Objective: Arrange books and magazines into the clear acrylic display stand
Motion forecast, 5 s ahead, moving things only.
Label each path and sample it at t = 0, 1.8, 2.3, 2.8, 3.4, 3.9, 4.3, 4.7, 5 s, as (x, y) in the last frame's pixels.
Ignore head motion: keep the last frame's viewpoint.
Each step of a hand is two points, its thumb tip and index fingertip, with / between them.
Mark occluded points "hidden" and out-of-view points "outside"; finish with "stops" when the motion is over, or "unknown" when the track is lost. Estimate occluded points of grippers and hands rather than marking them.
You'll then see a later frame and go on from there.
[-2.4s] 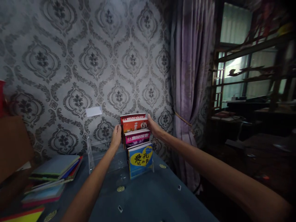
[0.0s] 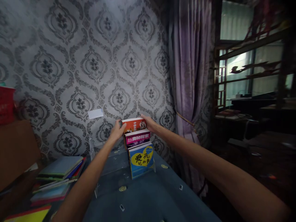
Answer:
left hand: (125, 125)/(122, 121) (125, 132)/(125, 131) (122, 126)/(123, 119) (122, 125)/(125, 119) (122, 128)/(123, 120) (120, 126)/(122, 123) (121, 127)/(122, 125) (120, 127)/(123, 126) (121, 127)/(124, 127)

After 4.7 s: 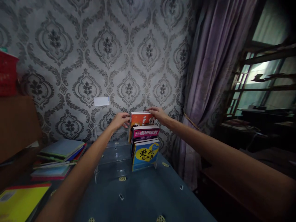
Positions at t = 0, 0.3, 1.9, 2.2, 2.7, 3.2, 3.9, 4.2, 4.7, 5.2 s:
red magazine with white title: hidden (137, 114) (128, 113) (139, 118) (140, 120) (141, 120) stops
left hand: (129, 119)/(132, 118) (129, 119)/(132, 120) (115, 107)/(116, 110) (126, 114)/(127, 117) (129, 119)/(129, 123) (132, 123)/(130, 121) (133, 123)/(131, 122) stops

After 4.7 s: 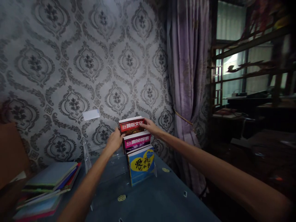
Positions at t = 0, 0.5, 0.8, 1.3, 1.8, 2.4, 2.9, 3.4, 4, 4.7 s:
left hand: (123, 134)/(121, 131) (123, 132)/(123, 130) (123, 132)/(123, 129) (124, 130)/(122, 119) (123, 130)/(122, 122) (118, 133)/(116, 127) (123, 149)/(126, 141) (123, 148)/(127, 142) (129, 168)/(129, 158) (129, 167)/(129, 158)
right hand: (138, 124)/(137, 120) (138, 124)/(138, 120) (139, 124)/(138, 120) (139, 124)/(139, 119) (140, 125)/(140, 119) (146, 131)/(145, 127) (147, 143)/(143, 138) (146, 143)/(143, 137) (152, 158)/(149, 152) (151, 157)/(149, 149)

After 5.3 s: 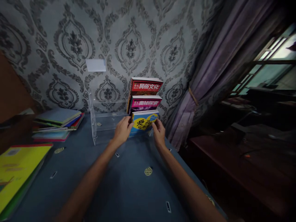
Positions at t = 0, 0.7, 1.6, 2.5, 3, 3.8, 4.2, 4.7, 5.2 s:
left hand: (132, 123)/(133, 120) (131, 120)/(131, 119) (130, 126)/(131, 127) (127, 128)/(131, 125) (127, 128)/(129, 118) (129, 128)/(129, 117) (126, 116)/(128, 113) (129, 114)/(131, 111) (129, 114)/(132, 111)
right hand: (152, 122)/(153, 116) (153, 125)/(152, 121) (151, 128)/(151, 122) (151, 129)/(151, 123) (151, 129)/(150, 124) (151, 130)/(150, 124) (159, 113)/(155, 111) (159, 107)/(153, 110) (158, 108)/(152, 109)

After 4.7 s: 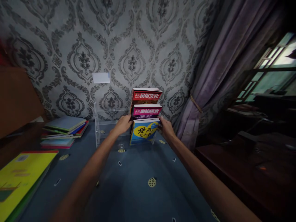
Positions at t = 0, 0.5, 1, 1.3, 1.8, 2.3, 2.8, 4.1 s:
left hand: (131, 121)/(133, 119) (131, 122)/(134, 119) (127, 125)/(130, 122) (125, 122)/(128, 119) (130, 108)/(131, 104) (132, 107)/(133, 108) (131, 107)/(133, 107) (134, 131)/(135, 128)
right hand: (160, 115)/(155, 118) (160, 116)/(154, 117) (162, 126)/(154, 126) (166, 119)/(158, 120) (164, 99)/(156, 103) (162, 100)/(156, 105) (162, 101)/(157, 107) (159, 123)/(154, 125)

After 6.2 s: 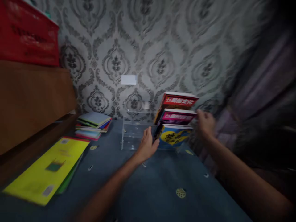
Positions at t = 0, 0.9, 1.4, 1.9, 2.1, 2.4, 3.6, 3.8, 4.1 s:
left hand: (158, 140)/(153, 126) (166, 108)/(166, 109) (167, 109)/(168, 112) (172, 110)/(173, 110) (170, 109)/(170, 109) (169, 110)/(168, 109) (179, 112)/(176, 111) (175, 116)/(173, 109) (176, 116)/(172, 107)

